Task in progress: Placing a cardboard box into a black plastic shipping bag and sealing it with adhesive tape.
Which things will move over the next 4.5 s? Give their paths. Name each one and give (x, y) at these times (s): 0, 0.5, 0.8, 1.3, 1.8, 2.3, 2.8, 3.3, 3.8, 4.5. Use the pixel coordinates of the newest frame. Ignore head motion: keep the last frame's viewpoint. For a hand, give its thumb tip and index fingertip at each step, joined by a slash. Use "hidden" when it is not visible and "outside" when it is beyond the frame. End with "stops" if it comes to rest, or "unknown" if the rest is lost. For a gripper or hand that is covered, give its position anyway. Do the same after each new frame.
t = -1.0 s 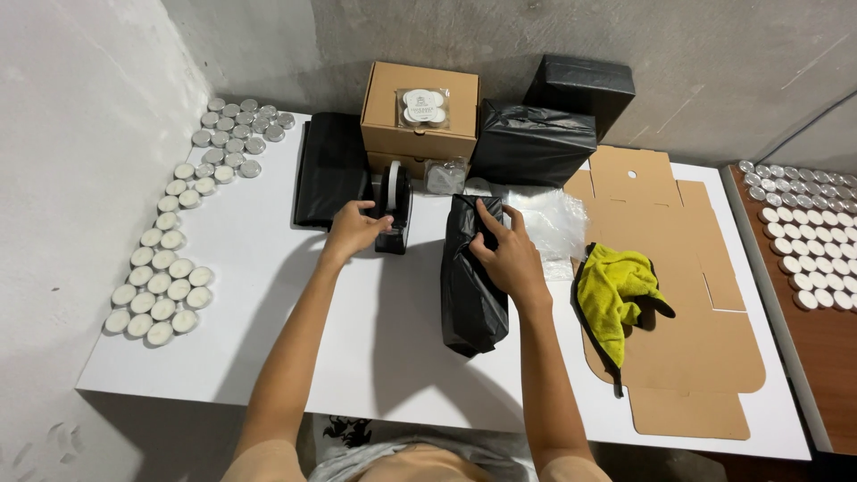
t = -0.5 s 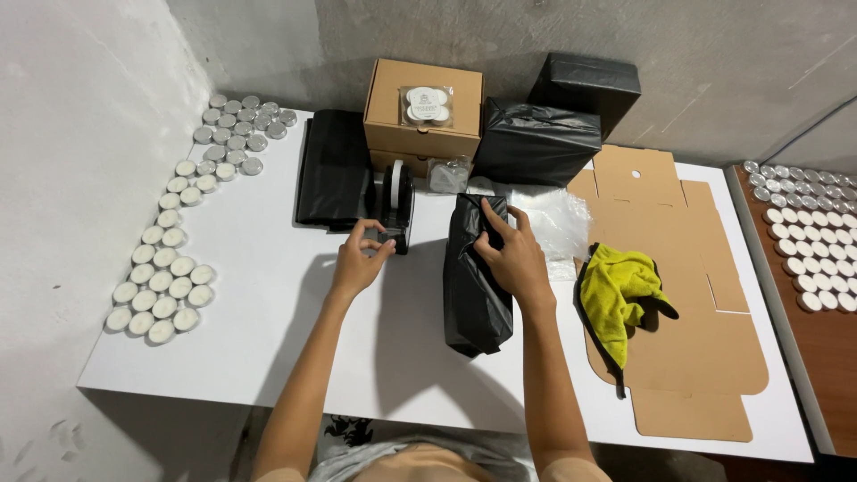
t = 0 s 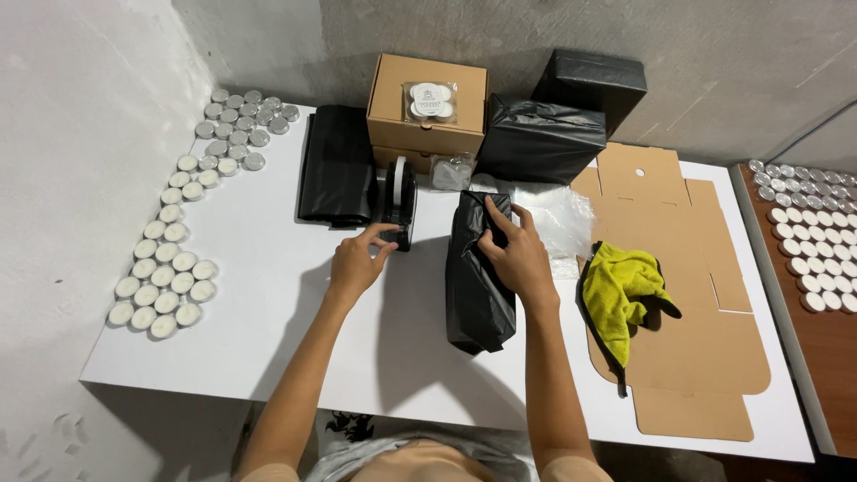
strip of clear adhesive tape: (396, 230) (394, 242) (395, 235) (468, 172) (474, 176) (475, 177) (469, 178) (462, 196) (462, 202) hidden
left hand: (396, 245)/(398, 231) (388, 265)/(394, 235) (398, 258)/(389, 218) (470, 190)/(469, 151) (476, 202)/(473, 150) (474, 199)/(474, 151) (475, 207)/(465, 158) (471, 196)/(435, 175) (468, 207)/(459, 201) (497, 275)/(431, 209)
right hand: (485, 237)/(485, 197) (484, 237)/(484, 198) (485, 238)/(485, 201) (484, 233)/(488, 200) (476, 230)/(483, 199) (476, 229)/(479, 206) (475, 228)/(476, 202) (476, 230)/(474, 204) (477, 232)/(473, 206) (484, 228)/(498, 184)

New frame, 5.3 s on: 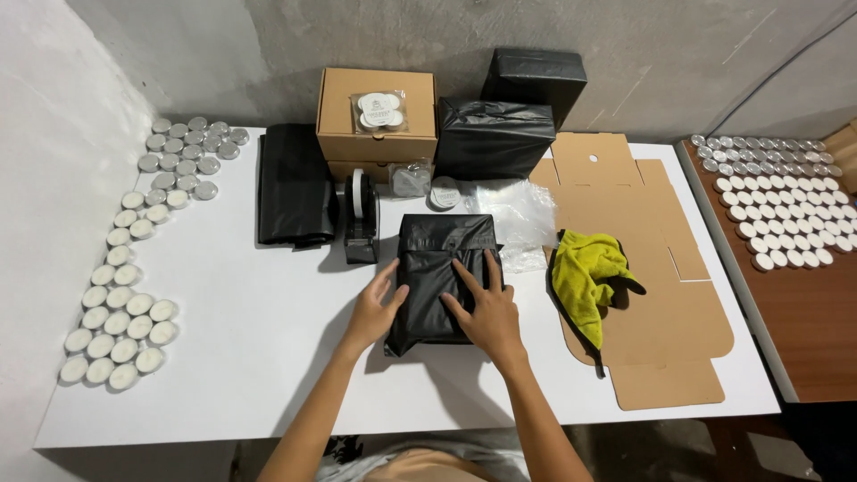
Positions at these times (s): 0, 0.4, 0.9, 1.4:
box wrapped in black plastic bag: (443, 281) (445, 273) (437, 266) (436, 263)
right hand: (443, 296)/(456, 263) (457, 302)/(499, 251) (480, 290)/(486, 260) (488, 280)/(485, 258)

